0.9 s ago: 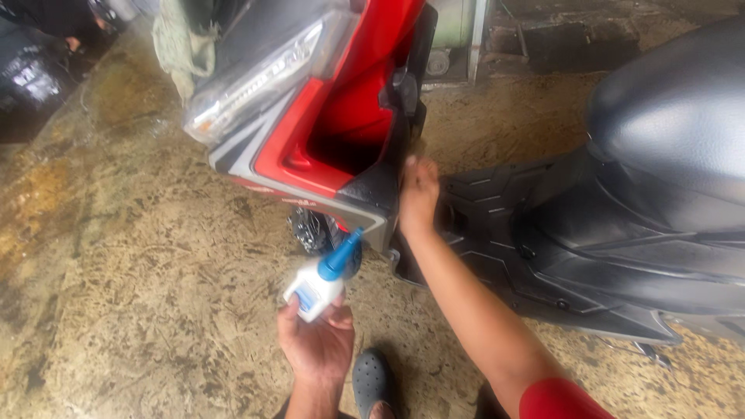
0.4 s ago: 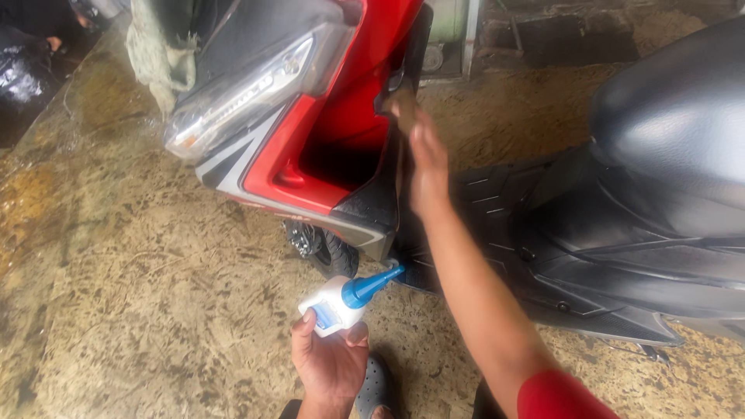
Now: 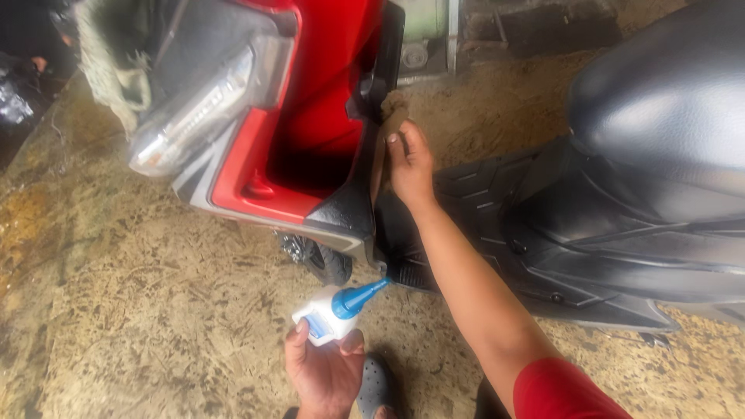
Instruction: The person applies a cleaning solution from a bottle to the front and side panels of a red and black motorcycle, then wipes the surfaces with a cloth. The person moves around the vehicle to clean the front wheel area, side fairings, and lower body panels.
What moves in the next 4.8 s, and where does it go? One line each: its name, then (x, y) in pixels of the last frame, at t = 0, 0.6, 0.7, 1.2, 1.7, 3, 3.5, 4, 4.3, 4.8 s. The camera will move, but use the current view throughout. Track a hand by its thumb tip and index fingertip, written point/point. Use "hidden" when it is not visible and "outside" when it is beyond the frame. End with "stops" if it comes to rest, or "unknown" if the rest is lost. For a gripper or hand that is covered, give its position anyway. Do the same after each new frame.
white bottle with blue nozzle: (333, 312) (345, 316) (341, 313) (378, 311) (447, 276) (494, 274) (506, 269) (498, 263) (504, 266) (489, 254)
small brown wiping cloth: (393, 119) (416, 197) (430, 210) (440, 225) (469, 258) (615, 250) (580, 239) (600, 246) (707, 234) (662, 211)
left hand: (303, 319)/(323, 291) (315, 321)/(333, 298) (311, 326)/(328, 303) (353, 322)/(370, 295) (418, 281)/(428, 267) (467, 272)/(479, 261) (478, 265)/(496, 254) (472, 258)/(488, 250) (473, 261)/(490, 250) (461, 251)/(482, 237)
right hand: (396, 140)/(398, 128) (409, 208)/(419, 190) (416, 214)/(424, 197) (444, 247)/(445, 225) (469, 278)/(478, 258) (605, 258)/(601, 246) (572, 253)/(568, 244) (615, 253)/(614, 255) (701, 237)/(719, 241) (660, 209)/(664, 213)

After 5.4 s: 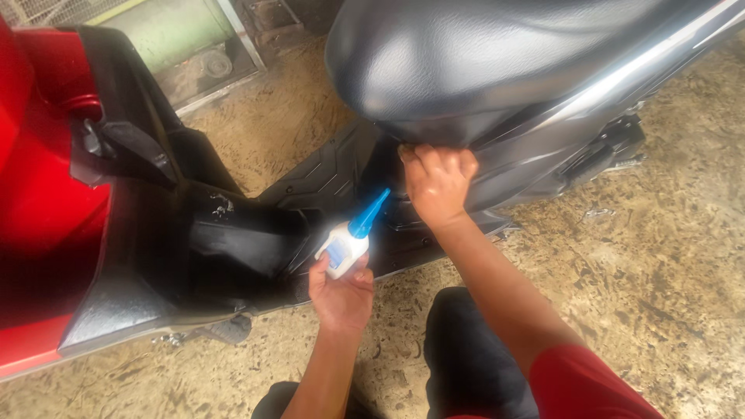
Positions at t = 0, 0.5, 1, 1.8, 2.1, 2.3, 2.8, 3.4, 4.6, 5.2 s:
white bottle with blue nozzle: (349, 241) (355, 230) (354, 258) (388, 270) (411, 274) (428, 266) (452, 253) (448, 218) (475, 210) (490, 206)
small brown wiping cloth: (405, 151) (457, 147) (563, 148) (439, 228) (476, 225) (531, 209) hidden hidden (514, 209) (603, 185)
left hand: (324, 251)/(338, 233) (331, 239)/(349, 218) (336, 269)/(344, 248) (369, 281)/(376, 257) (394, 284)/(401, 264) (411, 274)/(416, 252) (434, 259)/(445, 241) (426, 219)/(440, 209) (456, 210)/(471, 201) (473, 207)/(483, 195)
right hand: (408, 156)/(406, 150) (492, 153)/(487, 143) (610, 107)/(612, 111) (441, 241)/(438, 222) (484, 239)/(482, 226) (523, 208)/(525, 207) (491, 202)/(499, 199) (495, 205)/(503, 198) (512, 207)/(515, 205) (611, 188)/(605, 182)

